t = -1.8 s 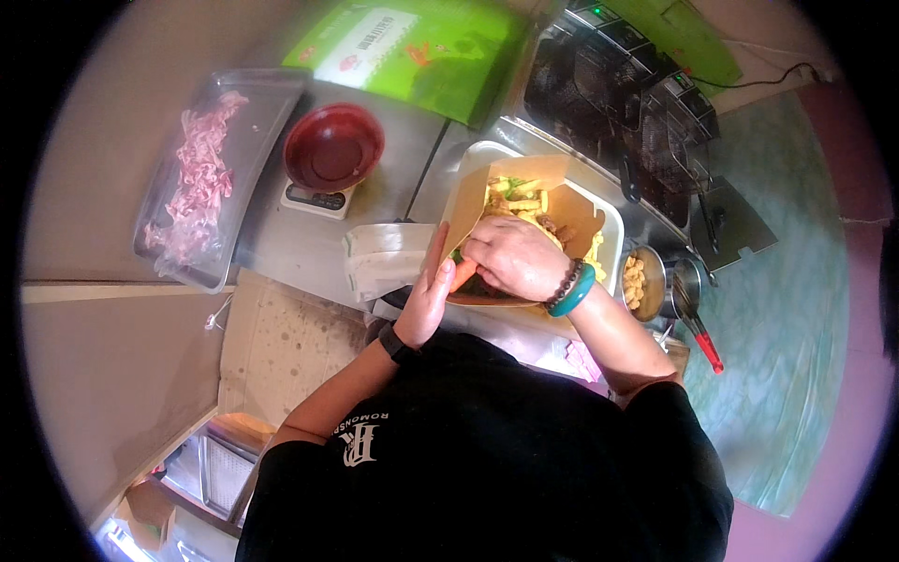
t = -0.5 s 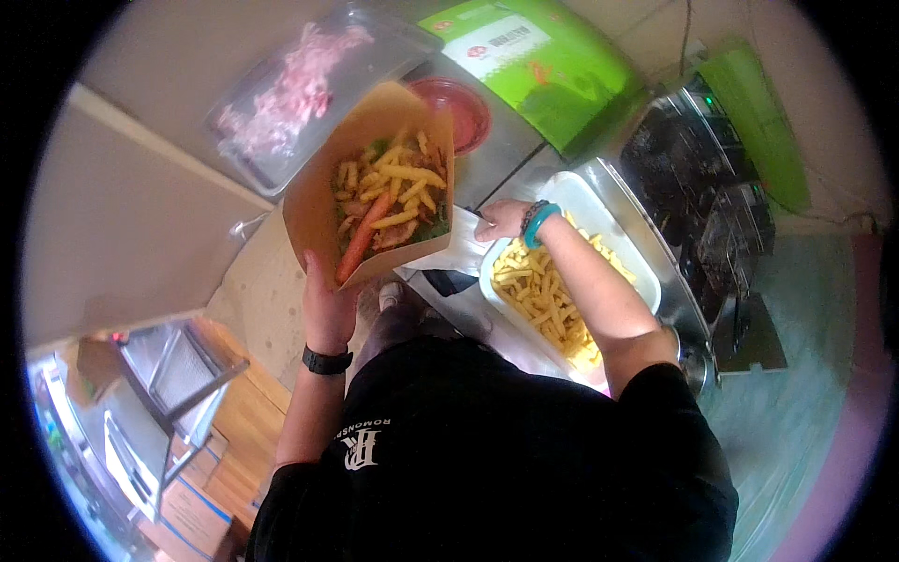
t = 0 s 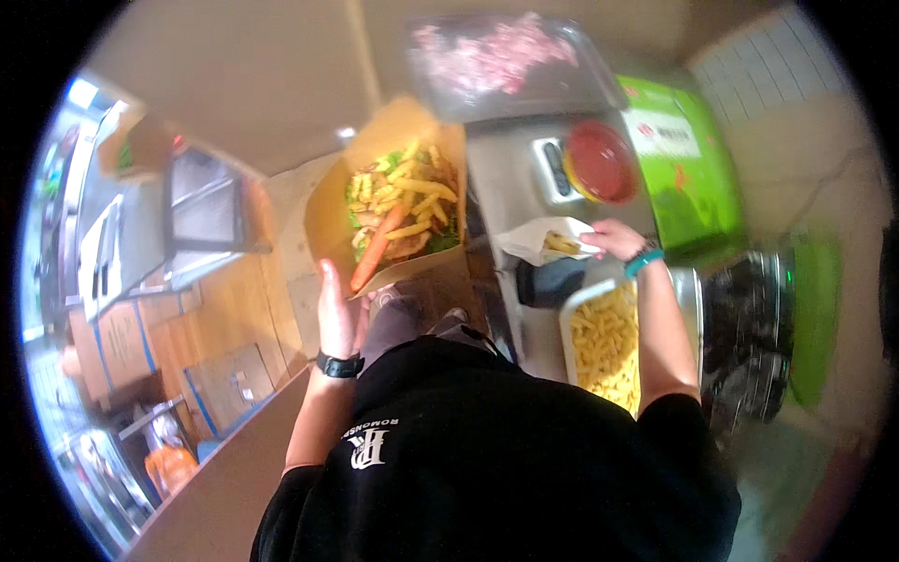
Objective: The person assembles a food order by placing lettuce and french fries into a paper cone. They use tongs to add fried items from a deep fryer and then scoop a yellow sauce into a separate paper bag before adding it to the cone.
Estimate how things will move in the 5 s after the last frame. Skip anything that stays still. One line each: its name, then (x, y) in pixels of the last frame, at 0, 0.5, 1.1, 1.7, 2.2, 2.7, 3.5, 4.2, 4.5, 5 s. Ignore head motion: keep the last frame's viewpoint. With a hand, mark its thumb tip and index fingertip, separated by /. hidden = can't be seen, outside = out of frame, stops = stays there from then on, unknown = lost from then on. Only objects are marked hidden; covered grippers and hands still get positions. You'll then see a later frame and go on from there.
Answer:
brown paper food box: (391, 200) (200, 234) (118, 354) (118, 436) (127, 474) (142, 502) (158, 540) (165, 553) (160, 548) (154, 558)
white paper bag of fries: (548, 240) (440, 208) (192, 257) (135, 368) (124, 382) (117, 434) (137, 500) (142, 526) (143, 528) (142, 536)
sausage: (378, 246) (232, 271) (145, 359) (133, 432) hidden hidden (165, 534) (170, 546) (165, 542) (158, 550)
left hand: (319, 263)/(348, 241) (217, 299)/(236, 278) (154, 388)/(157, 366) (147, 450)/(147, 435) (151, 481)/(153, 469) (164, 503)/(168, 494) (176, 541)/(175, 534) (177, 550)/(179, 544) (170, 543)/(175, 543) (155, 531)/(154, 530)
right hand: (581, 238)/(586, 247) (489, 186)/(508, 201) (197, 222)/(213, 215) (125, 347)/(134, 336) (112, 367)/(118, 359) (106, 426)/(109, 417) (127, 494)/(128, 488) (134, 520)/(135, 514) (134, 522)/(135, 516) (132, 529)/(135, 527)

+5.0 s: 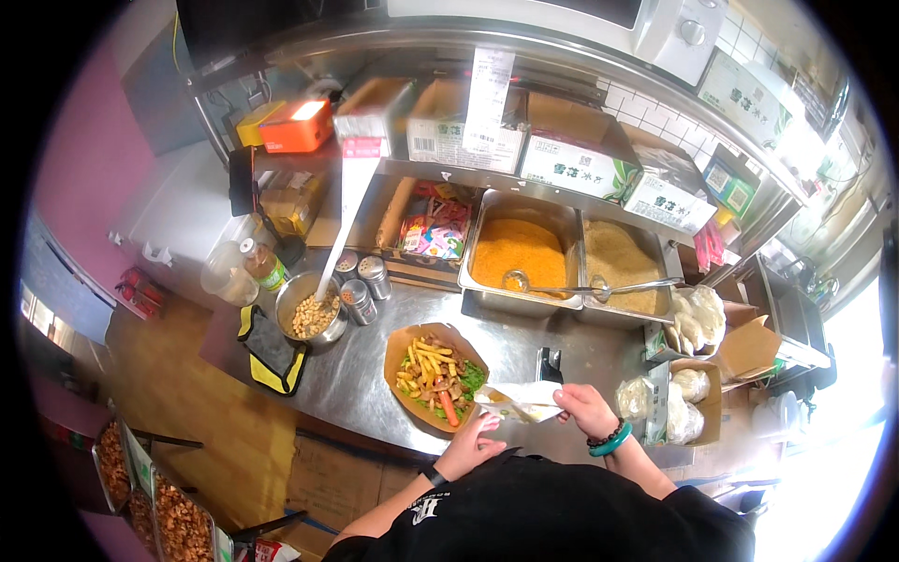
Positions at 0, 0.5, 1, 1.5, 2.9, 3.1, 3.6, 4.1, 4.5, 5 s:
brown paper food box: (435, 375) (435, 375) (435, 375) (405, 366) (386, 353) stops
white paper bag of fries: (520, 402) (536, 388) (505, 383) (503, 392) (498, 352) (503, 349) (501, 343) (504, 330) (504, 307) (503, 296)
metal ladle for orange sauce: (551, 289) (551, 289) (551, 289) (551, 289) (549, 291) (548, 287) (553, 267) (569, 272) (567, 270) (572, 245)
sausage: (448, 407) (448, 407) (448, 407) (436, 392) (420, 366) stops
left hand: (501, 445)/(495, 417) (527, 407)/(525, 375) (479, 387)/(498, 366) (478, 400)/(492, 378) (473, 353)/(496, 344) (479, 345)/(500, 339) (477, 338)/(501, 328) (489, 329)/(502, 320) (483, 315)/(499, 304) (476, 307)/(497, 297)
right hand: (558, 393)/(554, 408) (593, 392)/(570, 396) (568, 389)/(551, 407) (469, 380)/(456, 382) (583, 282)/(574, 288) (582, 276)/(572, 283) (568, 285)/(566, 276) (605, 269)/(590, 274) (612, 266)/(597, 271) (637, 238)/(618, 244)

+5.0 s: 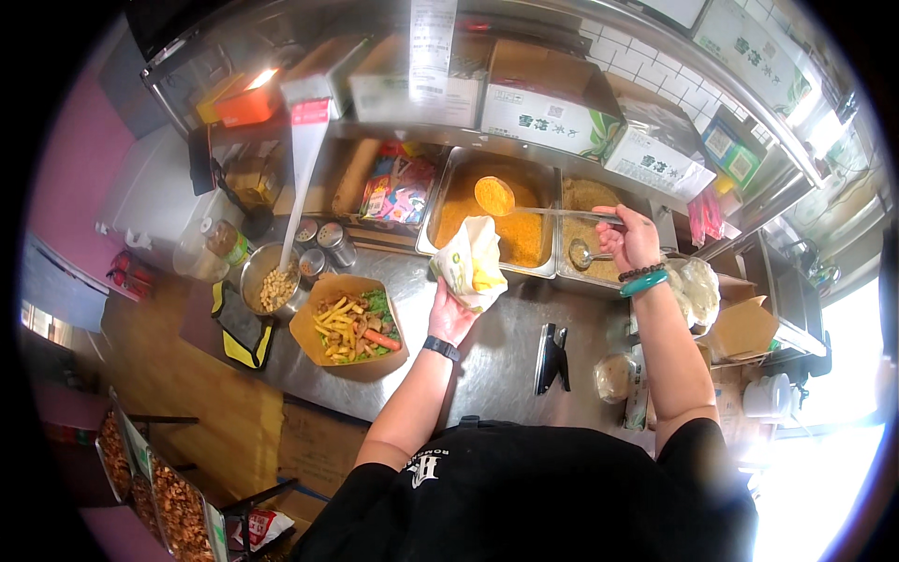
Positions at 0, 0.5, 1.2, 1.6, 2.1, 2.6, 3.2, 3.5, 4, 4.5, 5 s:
white paper bag of fries: (471, 264) (469, 259) (477, 262) (476, 264) (483, 273) (482, 275) (481, 294) (492, 302) (485, 367) (490, 374) (496, 390)
metal ladle for orange sauce: (542, 211) (544, 213) (538, 259) (536, 256) (549, 274) (552, 266) (523, 261) stops
left hand: (440, 276)/(464, 265) (438, 273)/(463, 260) (443, 275)/(467, 263) (440, 277)/(466, 265) (445, 280)/(472, 268) (448, 281)/(475, 269) (451, 294)/(474, 283) (453, 308)/(479, 296) (474, 350)/(459, 317) (481, 367)/(480, 360) (487, 372)/(484, 364)
right hand: (622, 205)/(599, 210) (642, 199)/(614, 206) (627, 221)/(602, 237) (625, 228)/(600, 241) (638, 232)/(613, 248) (658, 221)/(633, 235) (570, 251)/(558, 259) (506, 345)/(529, 289) (510, 364)/(507, 354) (510, 369)/(515, 362) (501, 379)/(512, 376)

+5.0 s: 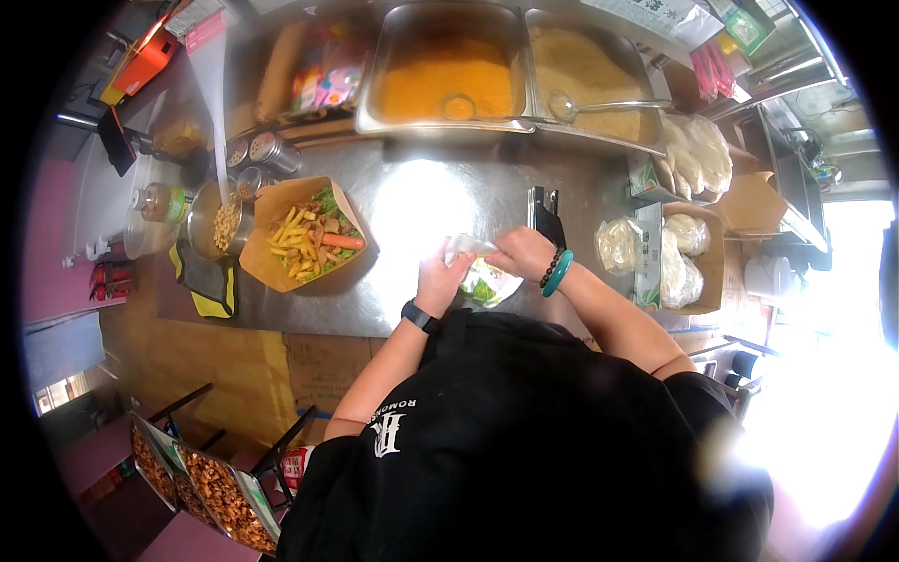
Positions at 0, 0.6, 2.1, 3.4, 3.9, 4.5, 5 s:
brown paper food box: (305, 235) (305, 235) (305, 235) (414, 207) (437, 192) stops
white paper bag of fries: (485, 274) (488, 276) (496, 274) (562, 287) stops
metal ladle for orange sauce: (492, 118) (492, 118) (492, 118) (492, 118) (494, 103) (518, 103) (512, 103)
black stapler: (545, 216) (531, 219) (533, 253) (536, 232) stops
sausage: (343, 242) (343, 242) (343, 242) (459, 222) (479, 203) stops
left hand: (470, 255)/(466, 245) (472, 255)/(462, 253) (486, 258)/(479, 242) (378, 242)/(378, 232) (407, 231)/(404, 218) stops
right hand: (489, 260)/(501, 255) (549, 249)/(546, 218) (561, 272)/(544, 236) (589, 169)/(604, 151) (529, 87)/(521, 93) (570, 94)/(555, 96) (580, 101)/(561, 104)

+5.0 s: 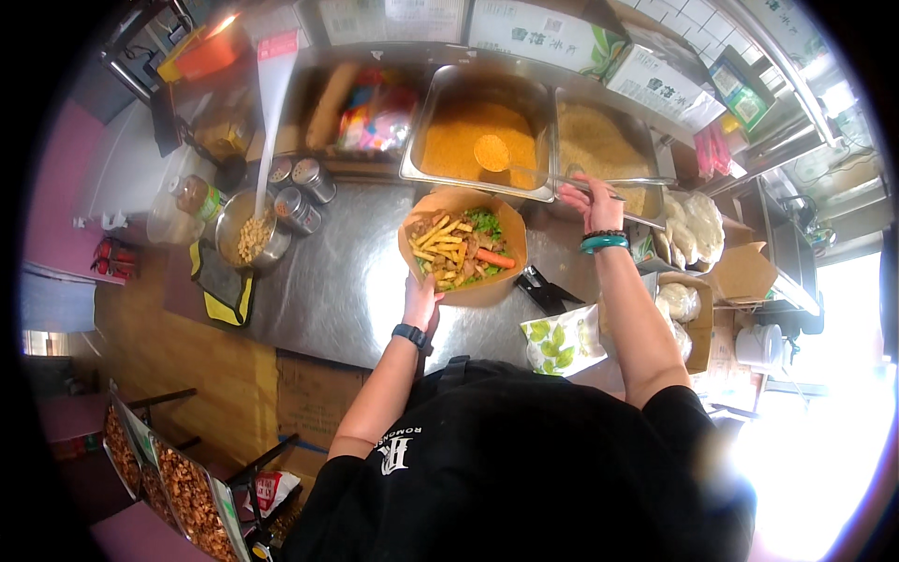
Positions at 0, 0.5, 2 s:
metal ladle for orange sauce: (538, 173) (537, 247) (505, 243)
right hand: (595, 177)/(579, 177) (587, 247)/(570, 248) (551, 222)/(536, 229)

